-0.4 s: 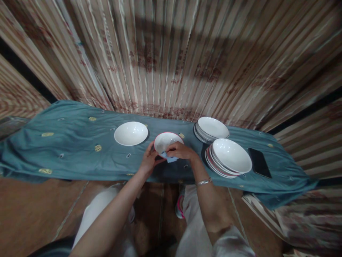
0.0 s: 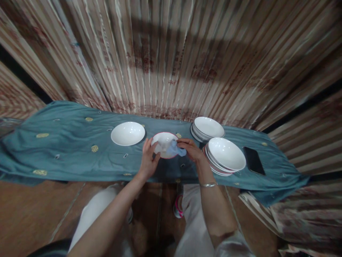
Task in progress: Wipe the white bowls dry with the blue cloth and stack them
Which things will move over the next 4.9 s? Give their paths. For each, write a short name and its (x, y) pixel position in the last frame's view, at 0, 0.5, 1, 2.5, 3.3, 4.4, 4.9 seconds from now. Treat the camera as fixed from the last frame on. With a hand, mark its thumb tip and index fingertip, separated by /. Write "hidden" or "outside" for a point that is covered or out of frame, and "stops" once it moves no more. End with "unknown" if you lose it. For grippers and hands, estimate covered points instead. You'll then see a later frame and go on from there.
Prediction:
white bowl with red rim: (166, 145) (165, 144) (165, 145) (160, 148) (163, 153) (164, 150) (163, 149)
light blue cloth: (175, 149) (181, 143) (187, 136) (168, 135) (175, 147) (155, 149) (150, 151)
left hand: (162, 153)/(160, 145) (171, 158)/(172, 159) (161, 142)/(160, 143) (148, 144)/(153, 140) (151, 150)/(153, 144) (149, 149)/(154, 147) (147, 148)/(153, 145)
right hand: (176, 145)/(175, 144) (183, 138)/(183, 140) (194, 133)/(193, 134) (169, 136)/(166, 134) (174, 151)/(174, 145) (153, 163)/(148, 157) (150, 152)/(149, 152)

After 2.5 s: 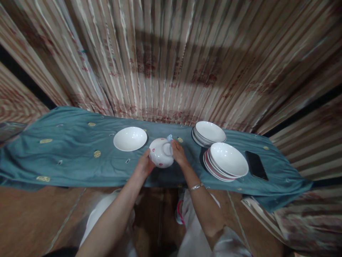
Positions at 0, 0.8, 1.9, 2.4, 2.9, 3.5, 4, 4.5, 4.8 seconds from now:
light blue cloth: (170, 140) (177, 152) (157, 154) (152, 155) (158, 144) (174, 144) (176, 154) (169, 158) (164, 157)
right hand: (171, 141)/(168, 139) (176, 156)/(176, 150) (155, 168)/(150, 162) (153, 157)/(151, 157) (162, 143)/(159, 146) (174, 145)/(171, 144) (169, 160)/(175, 152) (163, 170)/(166, 158) (161, 171)/(158, 161)

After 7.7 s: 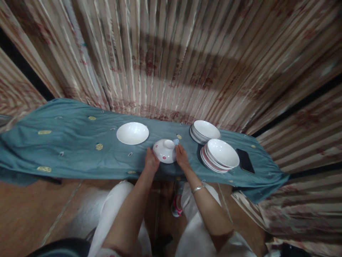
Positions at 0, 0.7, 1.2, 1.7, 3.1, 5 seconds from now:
light blue cloth: (176, 143) (176, 152) (170, 154) (173, 142) (172, 140) hidden
right hand: (176, 145)/(173, 143) (176, 158)/(175, 150) (172, 159)/(168, 152) (171, 148)/(169, 144) (170, 146)/(167, 145) unknown

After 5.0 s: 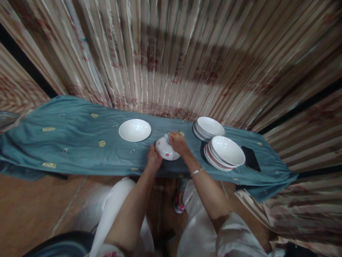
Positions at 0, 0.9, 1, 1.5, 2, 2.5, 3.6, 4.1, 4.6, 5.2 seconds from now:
white bowl with red rim: (168, 148) (168, 148) (168, 148) (169, 146) (173, 135) (172, 140) (174, 145) stops
light blue cloth: hidden (174, 144) (171, 146) (174, 146) (175, 148) (183, 150) (187, 140) (179, 136) (167, 133) (166, 153)

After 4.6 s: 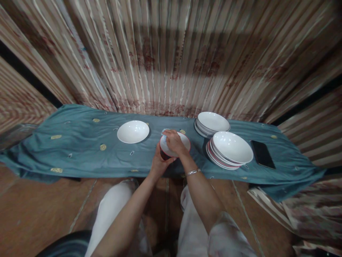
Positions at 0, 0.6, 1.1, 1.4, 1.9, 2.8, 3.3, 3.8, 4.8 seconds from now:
white bowl with red rim: (175, 145) (175, 144) (175, 144) (175, 144) (175, 141) (235, 140) (235, 142) (235, 143) (234, 145)
light blue cloth: (166, 133) (165, 153) (190, 145) (189, 155) (191, 157) (262, 165) (253, 167) (252, 167) (199, 173)
left hand: (175, 157)/(162, 141) (174, 157)/(160, 142) (175, 157)/(161, 141) (174, 157)/(161, 140) (174, 155)/(161, 138) (233, 153)/(214, 129) unknown
right hand: (168, 137)/(161, 134) (171, 154)/(162, 156) (193, 151)/(186, 148) (192, 148)/(189, 150) (191, 146)/(186, 148) (262, 149)/(250, 147) (253, 152)/(244, 148) (251, 152)/(245, 149) (196, 153)/(187, 150)

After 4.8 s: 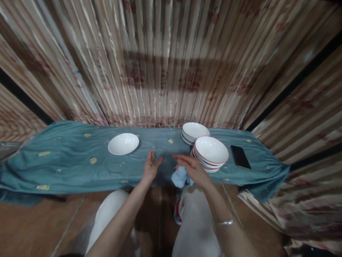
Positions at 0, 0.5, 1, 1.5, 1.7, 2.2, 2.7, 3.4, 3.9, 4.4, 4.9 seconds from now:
plain white bowl: (123, 143) (123, 144) (133, 144) (152, 150) stops
light blue cloth: (181, 177) (163, 162) (152, 152) (154, 152) (149, 159) (146, 155) (148, 144) (156, 154) (148, 155) (149, 144) (158, 144)
left hand: (162, 157)/(153, 150) (127, 152)/(123, 150) (134, 155)/(128, 147) (149, 159)/(148, 152) (149, 159)/(148, 154) (149, 159)/(148, 155) (149, 159)/(148, 153) (149, 158)/(144, 149) stops

